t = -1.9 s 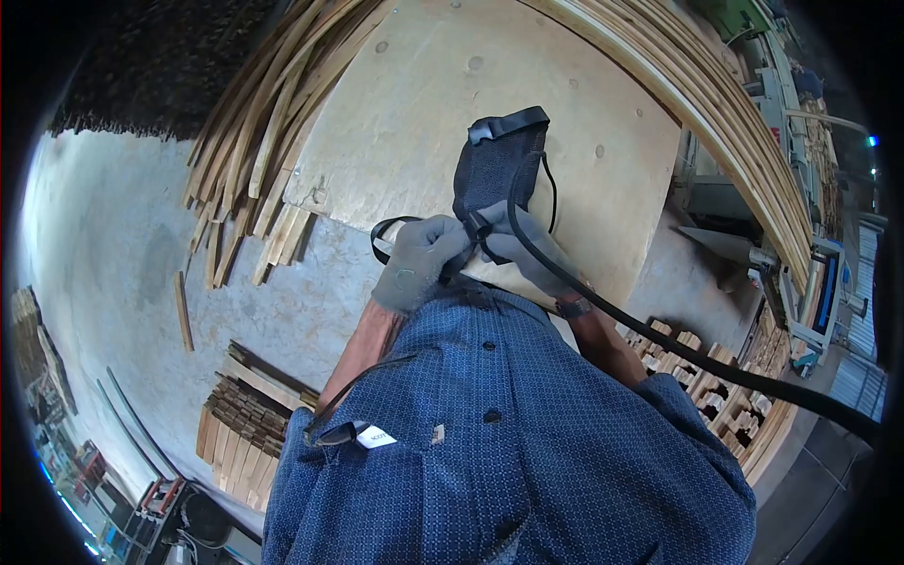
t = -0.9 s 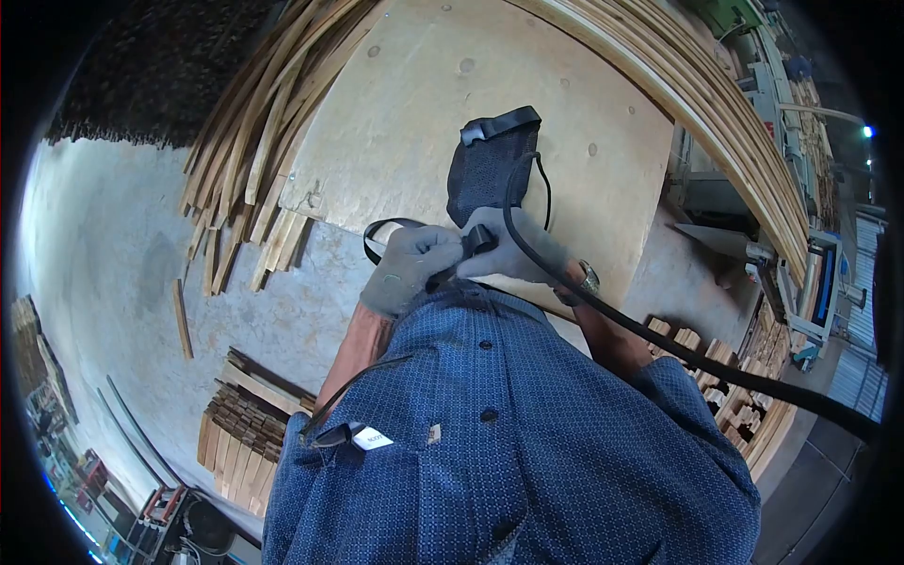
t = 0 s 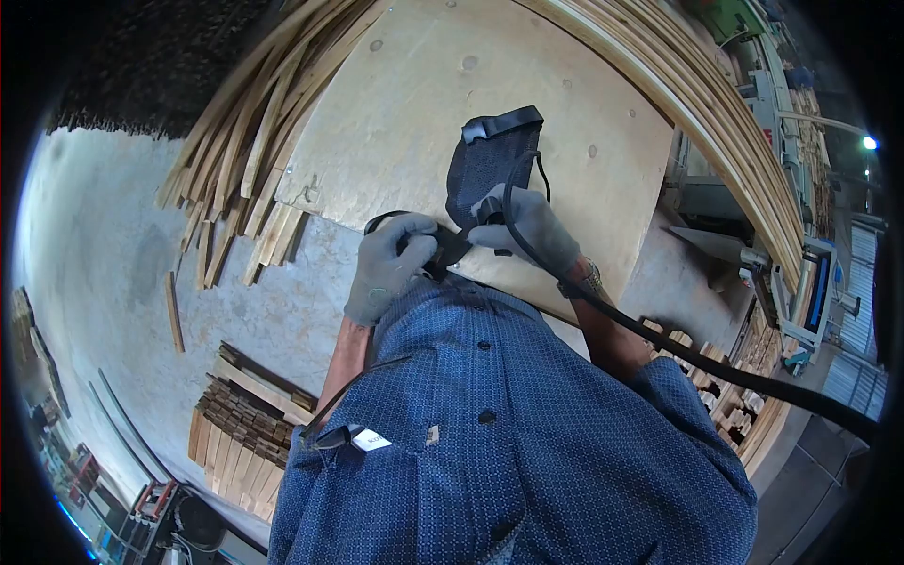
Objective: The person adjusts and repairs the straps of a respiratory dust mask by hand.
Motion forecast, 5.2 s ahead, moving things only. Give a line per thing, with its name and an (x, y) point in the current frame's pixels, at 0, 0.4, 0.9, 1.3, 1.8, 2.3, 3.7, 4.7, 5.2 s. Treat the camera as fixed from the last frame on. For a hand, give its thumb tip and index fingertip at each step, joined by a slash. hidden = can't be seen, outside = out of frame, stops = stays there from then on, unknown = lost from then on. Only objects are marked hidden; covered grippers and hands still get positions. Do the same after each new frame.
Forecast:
left hand: (432, 242)/(434, 227) (460, 255)/(456, 257) (445, 259)/(443, 271) (427, 256)/(432, 269) (487, 267)/(476, 237) (447, 289)/(433, 270) (257, 359)/(252, 360) (276, 292)/(273, 295) (467, 266)/(473, 241)
right hand: (468, 236)/(489, 222) (479, 230)/(486, 218) (483, 235)/(487, 224) (499, 229)/(498, 220) (503, 231)/(502, 216) (506, 221)/(504, 207) (468, 285)/(470, 263) (469, 257)/(474, 240) (481, 255)/(488, 241)

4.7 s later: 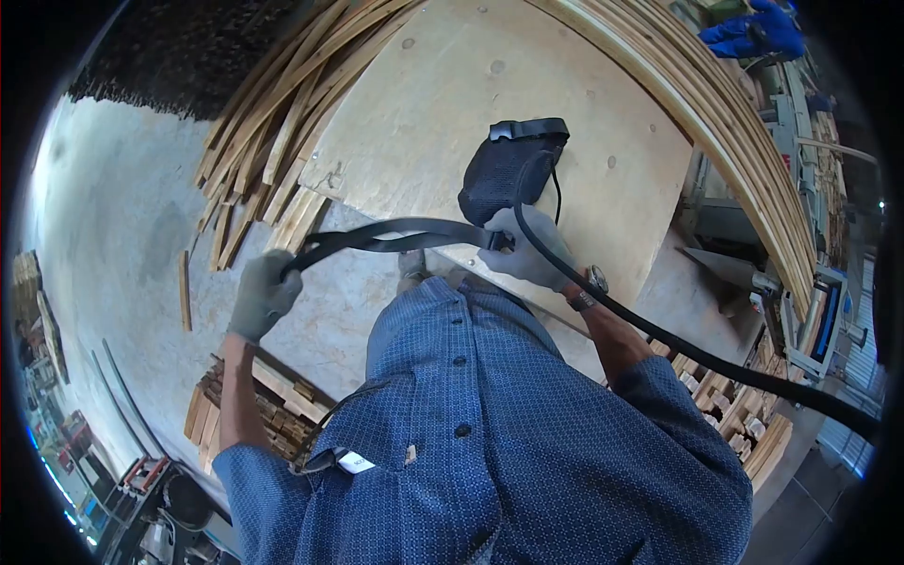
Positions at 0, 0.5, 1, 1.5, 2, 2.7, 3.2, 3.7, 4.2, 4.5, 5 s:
black mesh pouch with buckle straps: (510, 172) (513, 171) (515, 169) (512, 172) (509, 175) (508, 177) (522, 159) (519, 150) (514, 150) (517, 151) (532, 151)
left hand: (292, 271)/(289, 274) (483, 260)/(490, 237) (489, 251)/(479, 248) (492, 268)/(480, 264) (470, 302)/(468, 296) (472, 318)/(473, 305) (411, 304)/(407, 298) (354, 300)/(354, 292) (354, 294)/(347, 280) (355, 295)/(351, 288) (379, 299)/(374, 291)
right hand: (485, 252)/(491, 236) (497, 252)/(505, 238) (490, 261)/(500, 246) (492, 269)/(509, 256) (485, 275)/(470, 286) (486, 260)/(475, 271) (573, 230)/(551, 227) (587, 194)/(578, 206) (589, 189)/(573, 186) (587, 183)/(573, 180) (575, 218)/(563, 227)

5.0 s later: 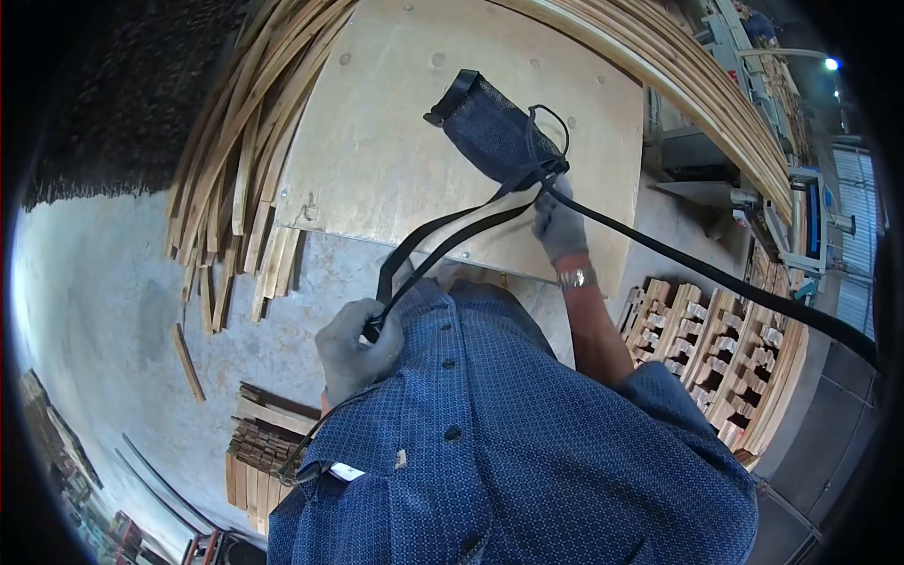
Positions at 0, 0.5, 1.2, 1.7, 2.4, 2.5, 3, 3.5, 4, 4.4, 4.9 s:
left hand: (391, 316)/(384, 309) (418, 319)/(412, 298) (473, 319)/(468, 297) (479, 306)/(475, 276) (488, 325)/(483, 282) (488, 325)/(481, 283) (492, 323)/(489, 281) (465, 323)/(463, 293) (447, 314)/(450, 298) (452, 305)/(456, 286) (453, 295)/(455, 283)
right hand: (552, 186)/(542, 197) (432, 313)/(435, 301) (470, 293)/(490, 290) (485, 287)/(503, 283) (489, 297)/(494, 293) (490, 300)/(495, 295) (472, 271)/(474, 282) (479, 272)/(492, 283) (438, 282)/(445, 273) (456, 273)/(474, 279) (473, 279)/(473, 283)

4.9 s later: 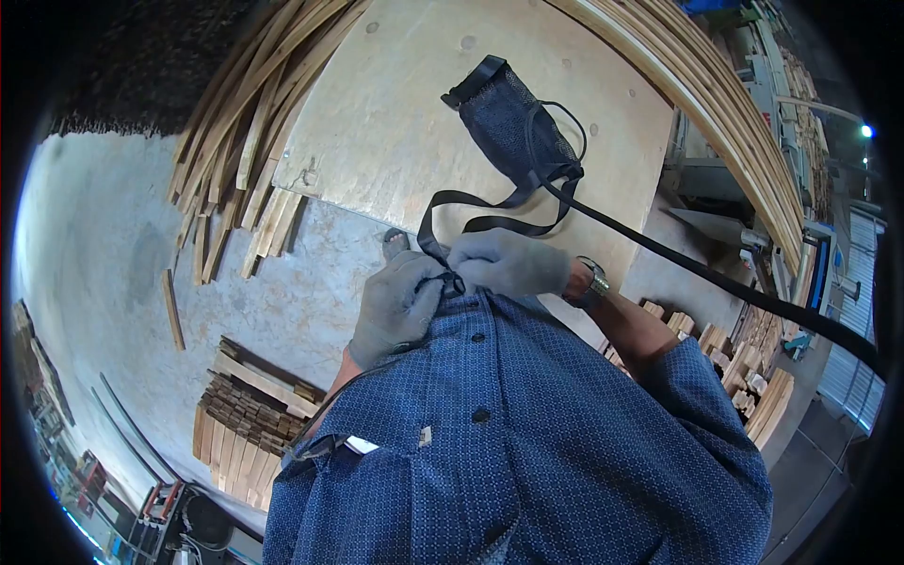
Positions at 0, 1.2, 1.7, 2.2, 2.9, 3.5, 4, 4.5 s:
black mesh pouch with buckle straps: (511, 124) (514, 124) (517, 119) (522, 127) (534, 125) (547, 103) (569, 159) (700, 190)
left hand: (438, 285)/(442, 273) (446, 273)/(446, 275) (290, 269)/(290, 268) (273, 273)/(273, 267) (314, 209)/(344, 177) (292, 214)/(339, 175) (63, 328)/(298, 353) unknown
right hand: (462, 272)/(461, 276) (480, 256)/(487, 249) (469, 246)/(481, 236) (423, 263)/(430, 211) (354, 221)/(358, 201) (492, 137)/(504, 125) (526, 183)/(539, 150) (560, 196)/(554, 172)

